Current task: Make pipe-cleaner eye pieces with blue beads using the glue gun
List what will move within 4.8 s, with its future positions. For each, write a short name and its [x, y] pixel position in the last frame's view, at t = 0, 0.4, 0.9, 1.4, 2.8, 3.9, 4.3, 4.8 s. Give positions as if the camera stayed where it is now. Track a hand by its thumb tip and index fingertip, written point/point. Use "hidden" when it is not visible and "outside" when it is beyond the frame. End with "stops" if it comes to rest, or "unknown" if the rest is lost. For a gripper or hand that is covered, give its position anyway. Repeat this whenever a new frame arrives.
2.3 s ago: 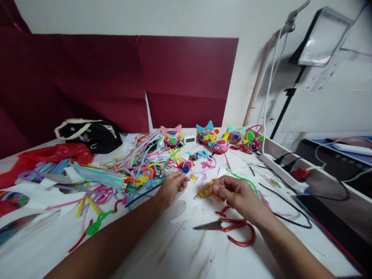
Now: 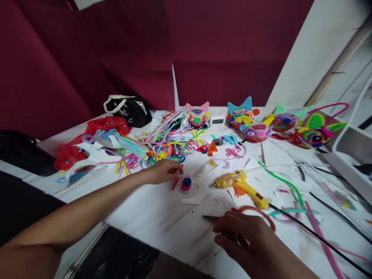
pipe-cleaner eye piece with blue bead: [187, 184] [187, 184] [186, 181] [182, 177] stops
lavender pipe-cleaner loop: [221, 162] [221, 162] [221, 162] [221, 162] [221, 162] [212, 177] [210, 180] [212, 181]
yellow glue gun: [237, 181] [237, 181] [237, 181] [237, 181] [247, 172] [243, 167] [240, 169] [239, 165]
short red pipe cleaner: [176, 181] hidden hidden hidden hidden [168, 169] stops
left hand: [182, 177]/[184, 176] [171, 177]/[176, 173] [188, 189]/[186, 181] [173, 177]/[178, 168] [213, 156]/[213, 158] [204, 177]/[203, 180] [207, 185]/[206, 183] [211, 207]/[211, 196]
right hand: [216, 239]/[213, 242] [215, 240]/[212, 243] [215, 242]/[211, 243] [222, 222]/[217, 226] [263, 190]/[267, 193] [257, 182]/[263, 188] [252, 184]/[259, 189] [249, 179]/[255, 183]

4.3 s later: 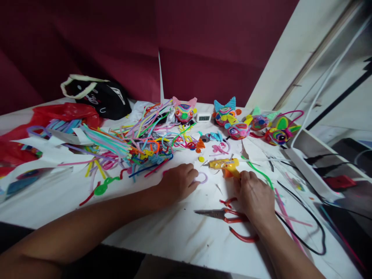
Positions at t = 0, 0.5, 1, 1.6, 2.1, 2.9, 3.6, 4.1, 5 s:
lavender pipe-cleaner loop: [201, 177] [202, 178] [201, 181] [203, 184] [207, 188] stops
red-handled scissors: [229, 215] [229, 215] [229, 215] [229, 215] [222, 215] [236, 217] [254, 220] stops
left hand: [199, 183]/[197, 181] [202, 203]/[202, 193] [187, 193]/[193, 194] [194, 208]/[203, 202] [193, 204]/[200, 205] [195, 203]/[204, 202] [197, 204]/[201, 204] [198, 205]/[209, 201] [197, 204]/[207, 202]
right hand: [238, 178]/[242, 182] [235, 174]/[239, 178] [212, 189]/[209, 186] [217, 192]/[209, 182] [223, 220]/[219, 210] [237, 211]/[234, 209] [211, 238]/[206, 222] [235, 202]/[230, 195] [247, 179]/[244, 178]

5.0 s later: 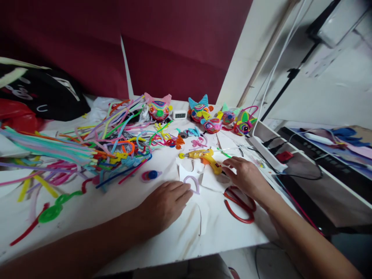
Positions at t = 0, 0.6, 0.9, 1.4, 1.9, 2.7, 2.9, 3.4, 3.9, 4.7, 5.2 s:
left hand: [184, 200]/[194, 195] [184, 198]/[192, 197] [184, 198]/[192, 197] [183, 199]/[191, 197] [184, 199]/[191, 198] [184, 200]/[191, 198] [184, 200]/[191, 198] [185, 200]/[191, 198] [184, 199]/[186, 201] [179, 202]/[182, 202] [180, 204]/[182, 204]
right hand: [226, 166]/[223, 166] [279, 166]/[276, 168] [263, 164]/[261, 167] [245, 165]/[242, 158] [244, 163]/[242, 167] [246, 165]/[246, 170] [246, 165]/[245, 170] [245, 183]/[239, 181] [231, 200]/[222, 193] [193, 206]/[188, 199] [201, 199]/[193, 195]

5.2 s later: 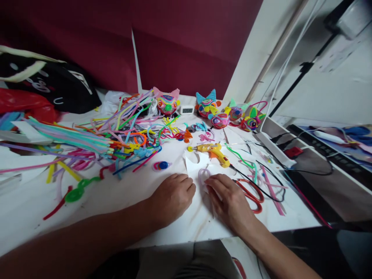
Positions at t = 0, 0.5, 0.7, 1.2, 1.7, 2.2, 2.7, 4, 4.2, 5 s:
lavender pipe-cleaner loop: [204, 176] [196, 173] [197, 175] [196, 176] [197, 177] [194, 176] [198, 172] [196, 178] stops
left hand: [189, 192]/[191, 193] [191, 190]/[194, 190] [192, 191]/[194, 190] [193, 193]/[194, 192] [192, 183]/[194, 183] [190, 183]/[190, 182] [190, 180]/[190, 178] [191, 182]/[193, 181] [190, 182]/[193, 181] [195, 182]/[194, 180]
right hand: [211, 188]/[203, 184] [203, 188]/[196, 182] [207, 185]/[202, 181] [218, 180]/[215, 182] [208, 185]/[204, 185] [200, 187]/[200, 190] [207, 177]/[202, 171] [206, 184]/[203, 186] [207, 181]/[203, 182] [208, 179]/[203, 181]

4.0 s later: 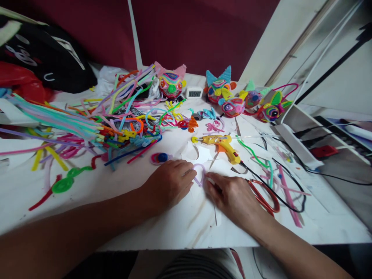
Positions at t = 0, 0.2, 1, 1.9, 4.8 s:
left hand: [192, 179]/[195, 177] [192, 179]/[195, 178] [196, 181]/[196, 178] [195, 182]/[197, 185] [194, 203]/[184, 215]
right hand: [210, 184]/[206, 184] [211, 181]/[207, 180] [213, 178]/[206, 179] [213, 187]/[204, 185] [217, 195]/[225, 212]

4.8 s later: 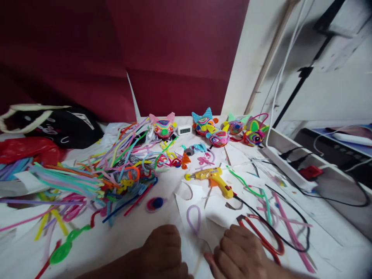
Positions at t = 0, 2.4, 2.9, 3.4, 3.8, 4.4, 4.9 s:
light blue pipe-cleaner piece: [199, 148] [205, 151] [206, 153] [198, 149] [194, 159] [197, 162] [197, 162]
left hand: [188, 261]/[180, 278] [200, 154]/[207, 147] [206, 151]/[210, 151] [200, 147]/[201, 145] [195, 158]/[197, 155] [193, 169]/[195, 168] [184, 228]/[193, 226]
right hand: [209, 248]/[222, 268] [198, 249]/[217, 262] [201, 246]/[215, 261] [204, 247]/[216, 264] [207, 250]/[216, 267] [206, 264]/[215, 278] [203, 276]/outside

